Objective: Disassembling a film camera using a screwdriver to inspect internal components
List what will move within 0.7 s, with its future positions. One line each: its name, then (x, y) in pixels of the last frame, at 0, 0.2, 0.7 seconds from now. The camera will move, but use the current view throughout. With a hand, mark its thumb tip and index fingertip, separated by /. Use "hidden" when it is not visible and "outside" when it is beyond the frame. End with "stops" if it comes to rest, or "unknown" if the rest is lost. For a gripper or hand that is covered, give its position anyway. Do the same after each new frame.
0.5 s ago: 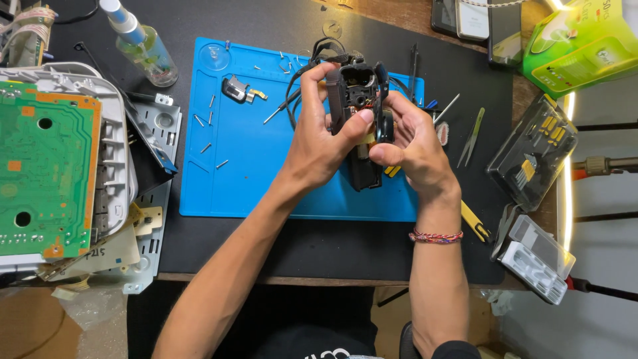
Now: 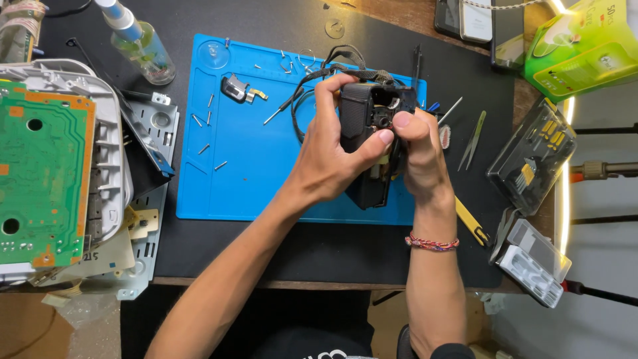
right hand: (399, 116)/(386, 136) (397, 111)/(406, 134) (400, 113)/(412, 139)

